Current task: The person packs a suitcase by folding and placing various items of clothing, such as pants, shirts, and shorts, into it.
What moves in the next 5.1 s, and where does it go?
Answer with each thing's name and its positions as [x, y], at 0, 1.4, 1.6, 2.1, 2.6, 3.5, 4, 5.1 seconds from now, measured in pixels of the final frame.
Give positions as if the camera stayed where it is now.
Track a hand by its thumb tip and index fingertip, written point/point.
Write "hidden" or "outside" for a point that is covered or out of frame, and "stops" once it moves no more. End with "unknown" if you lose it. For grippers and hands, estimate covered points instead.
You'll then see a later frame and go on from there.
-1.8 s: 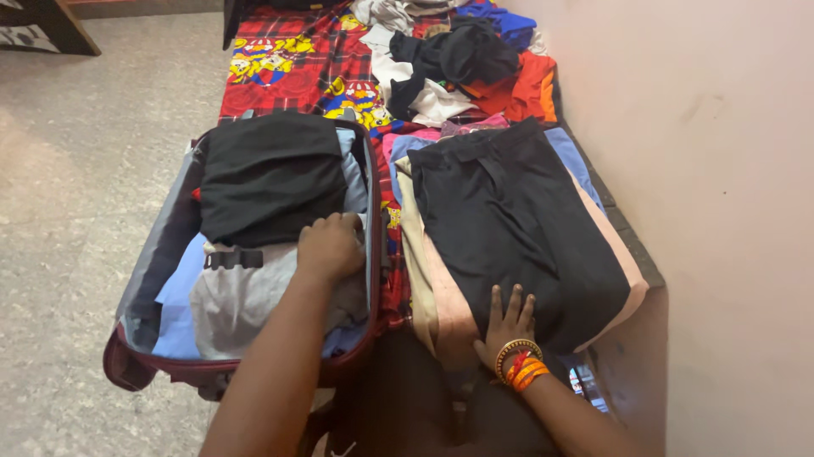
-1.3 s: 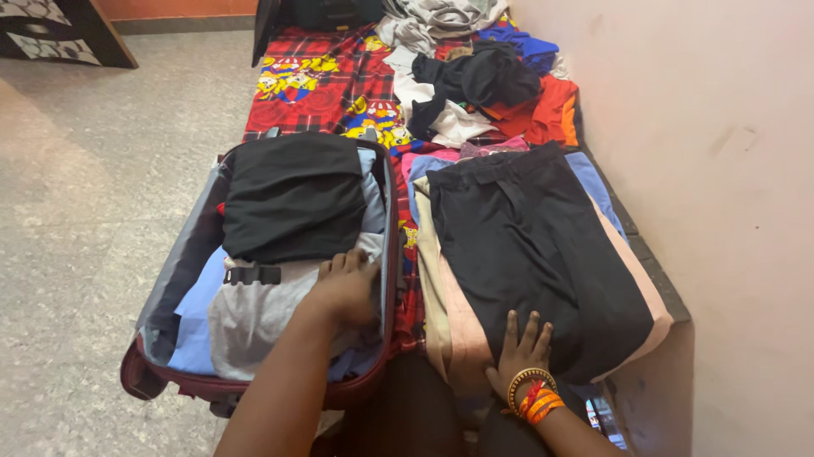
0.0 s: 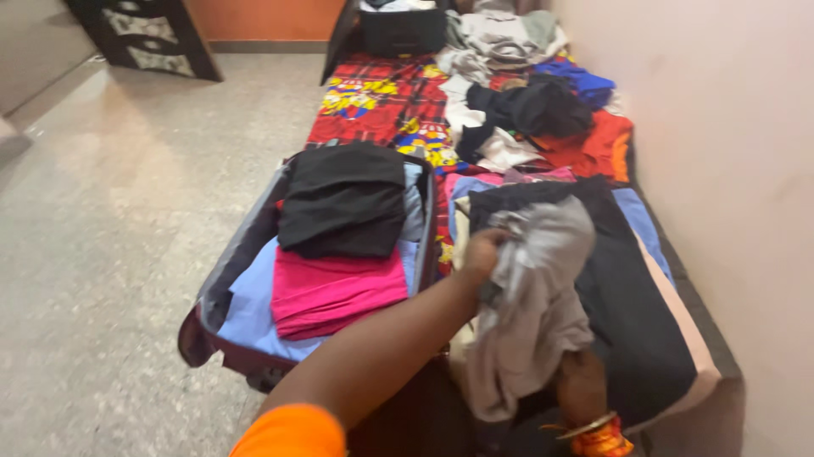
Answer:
grey T-shirt: [528, 298] [528, 309] [526, 311] [552, 301] [557, 301] [556, 300] [554, 299] [485, 270]
left hand: [501, 238]/[513, 232] [507, 277]/[502, 278] [497, 267]/[496, 274] [476, 259]/[461, 233] [497, 309]/[520, 281] [503, 276]/[500, 253] [514, 329]/[506, 323] [465, 180]/[462, 162]
right hand: [550, 345]/[566, 336] [550, 338]/[552, 332] [578, 325]/[571, 324] [641, 337]/[662, 334] [571, 338]/[600, 310] [642, 333]/[701, 327] [581, 348]/[586, 311] outside

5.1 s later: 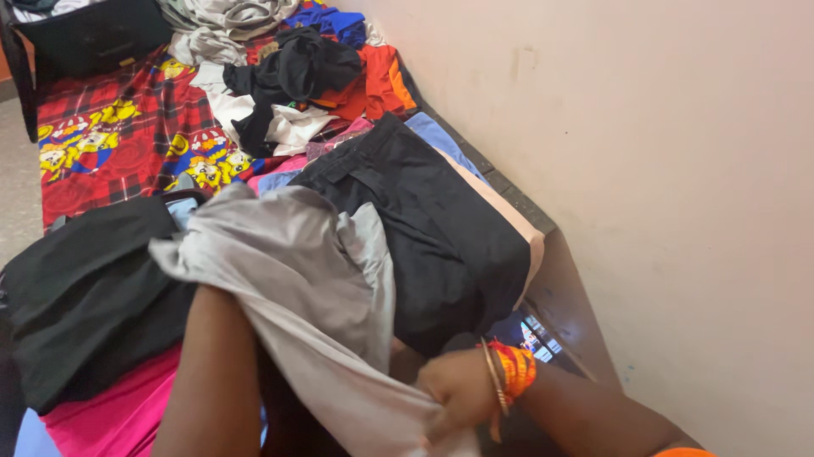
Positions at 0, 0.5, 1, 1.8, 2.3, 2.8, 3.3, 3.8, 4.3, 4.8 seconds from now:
grey T-shirt: [305, 279] [311, 238] [443, 220] [408, 225] [397, 232] [402, 243] [392, 254] [386, 261] stops
black Motorsport track pants: [95, 298] [95, 298] [95, 298] [95, 298] [95, 298] [95, 298] [95, 298] [111, 284] [55, 284] [278, 225]
left hand: [244, 194]/[233, 175] [291, 126]/[269, 100] [384, 135]/[388, 97] [298, 207]/[288, 189] [279, 184]/[224, 178] [348, 284]/[342, 278] [336, 321]/[334, 312] [188, 306]/[109, 279] [6, 325]/[14, 301] [188, 252]/[223, 222]
right hand: [427, 445]/[436, 430] [507, 337]/[493, 353] [522, 223]/[513, 217] [516, 267]/[514, 268] [531, 268]/[538, 255] [513, 260]/[532, 245] [542, 264]/[552, 259] [418, 308]/[421, 268] [413, 311]/[419, 270] [415, 298]/[428, 266]

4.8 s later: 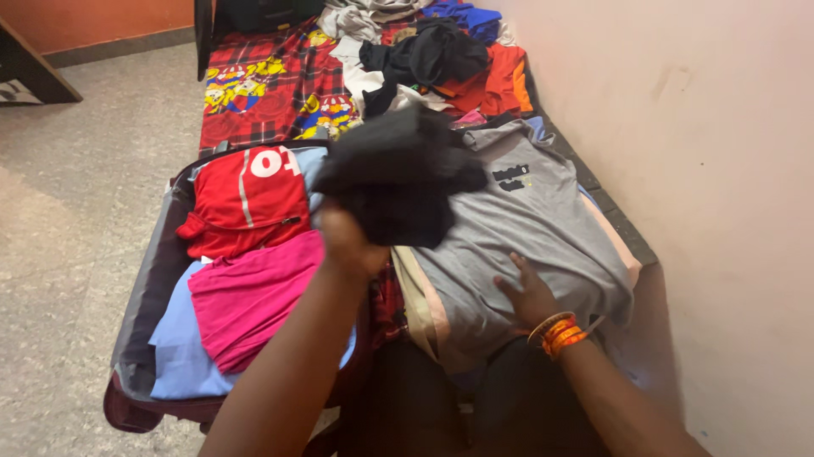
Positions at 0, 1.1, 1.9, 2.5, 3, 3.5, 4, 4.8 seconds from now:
black Motorsport track pants: [401, 175] [480, 242] [468, 258] [470, 270] [454, 255] [469, 248] [470, 261] [483, 269]
left hand: [336, 175]/[370, 157] [471, 292]/[481, 282] [446, 292]/[447, 298] [496, 253]/[493, 205] [447, 211]/[430, 189] [501, 343]/[518, 332] [504, 370]/[494, 315] [487, 334]/[518, 334]
right hand: [496, 280]/[514, 254] [521, 276]/[526, 279] [519, 277]/[527, 259] [505, 310]/[503, 268] [506, 288]/[523, 248] [566, 248]/[553, 249] [522, 340]/[542, 317] [513, 310]/[496, 288]

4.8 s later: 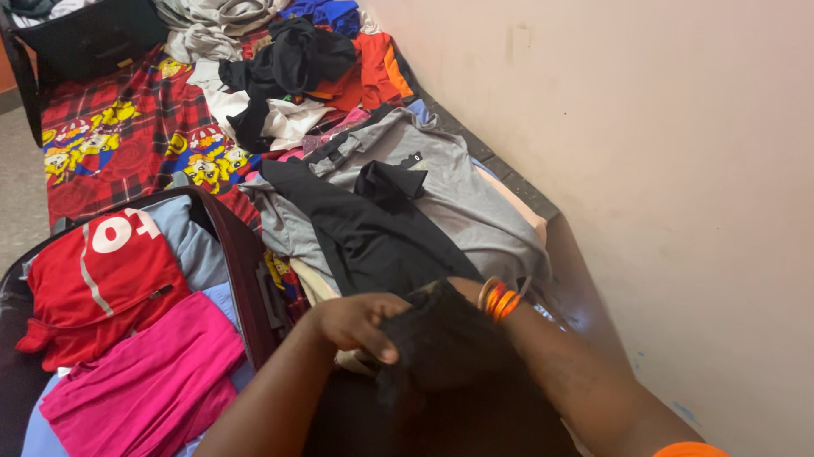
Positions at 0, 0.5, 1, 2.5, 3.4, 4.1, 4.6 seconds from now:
black Motorsport track pants: [401, 273] [370, 264] [372, 255] [371, 311] [391, 299] [391, 302] [505, 301]
left hand: [384, 356]/[418, 344] [300, 254]/[346, 242] [277, 231]/[272, 197] [349, 256]/[359, 230] [379, 244]/[384, 247] [335, 223]/[367, 225] [390, 290]/[409, 259]
right hand: [430, 309]/[410, 291] [437, 290]/[448, 276] [464, 354]/[477, 351] [403, 305]/[401, 286] [411, 275]/[415, 253] [430, 276]/[437, 275] [622, 267]/[605, 241]

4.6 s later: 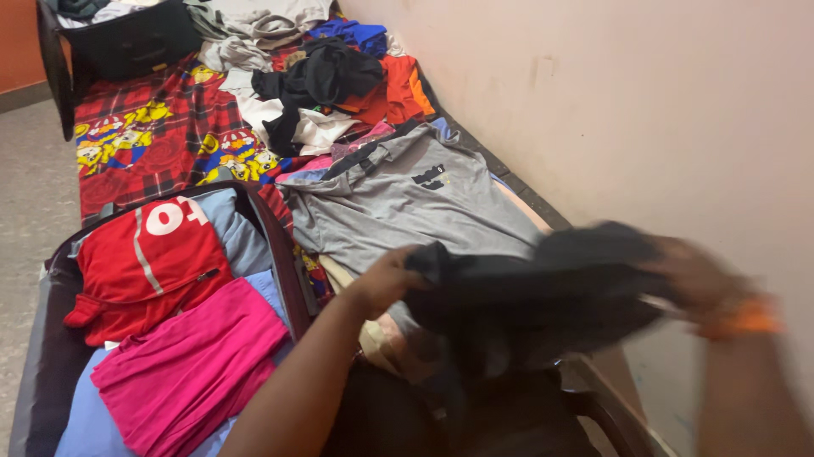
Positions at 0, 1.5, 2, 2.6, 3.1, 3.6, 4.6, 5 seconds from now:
black Motorsport track pants: [528, 305] [432, 231] [437, 224] [442, 230] [434, 227] [438, 232] [432, 240] [432, 231]
left hand: [423, 287]/[441, 260] [354, 224]/[328, 209] [429, 309]/[427, 279] [447, 357]/[455, 341] [445, 343]/[443, 334] [432, 383]/[428, 376] [444, 382]/[435, 375] [415, 333]/[414, 327]
right hand: [636, 280]/[622, 255] [435, 160]/[448, 150] [509, 267]/[525, 259] [482, 302]/[487, 304] [513, 287]/[532, 276] [533, 344]/[549, 335] [532, 309]/[538, 299] [478, 317]/[485, 300]

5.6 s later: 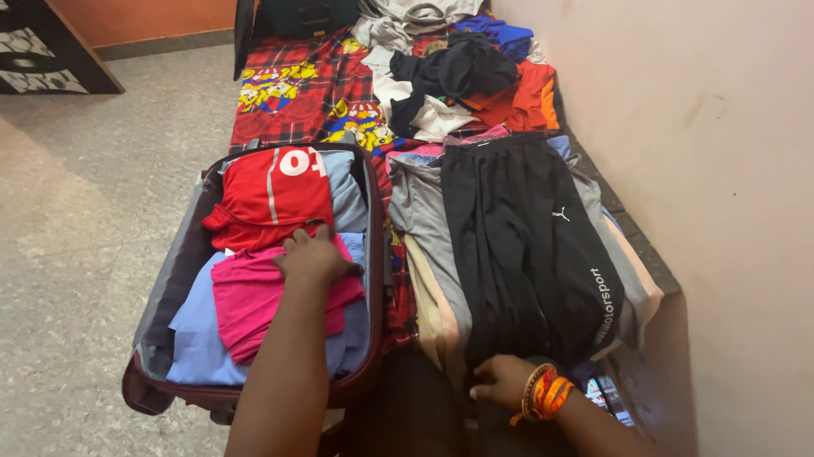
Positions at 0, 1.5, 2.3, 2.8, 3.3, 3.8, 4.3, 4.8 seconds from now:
pink leggings: [273, 294] [491, 282] [498, 274] [497, 275] [527, 310] [533, 298] [525, 303] [518, 300]
left hand: [357, 264]/[321, 230] [442, 266]/[432, 244] [423, 245]/[407, 223] [422, 284]/[430, 248] [451, 376]/[437, 368] [480, 299]/[487, 269] [488, 323]/[510, 265] [512, 301]/[486, 227]
right hand: [474, 396]/[478, 373] [527, 290]/[523, 275] [566, 278]/[579, 264] [536, 310]/[530, 276] [600, 262]/[581, 259] [576, 269]/[632, 253] [552, 283]/[563, 243] [560, 297]/[535, 242]

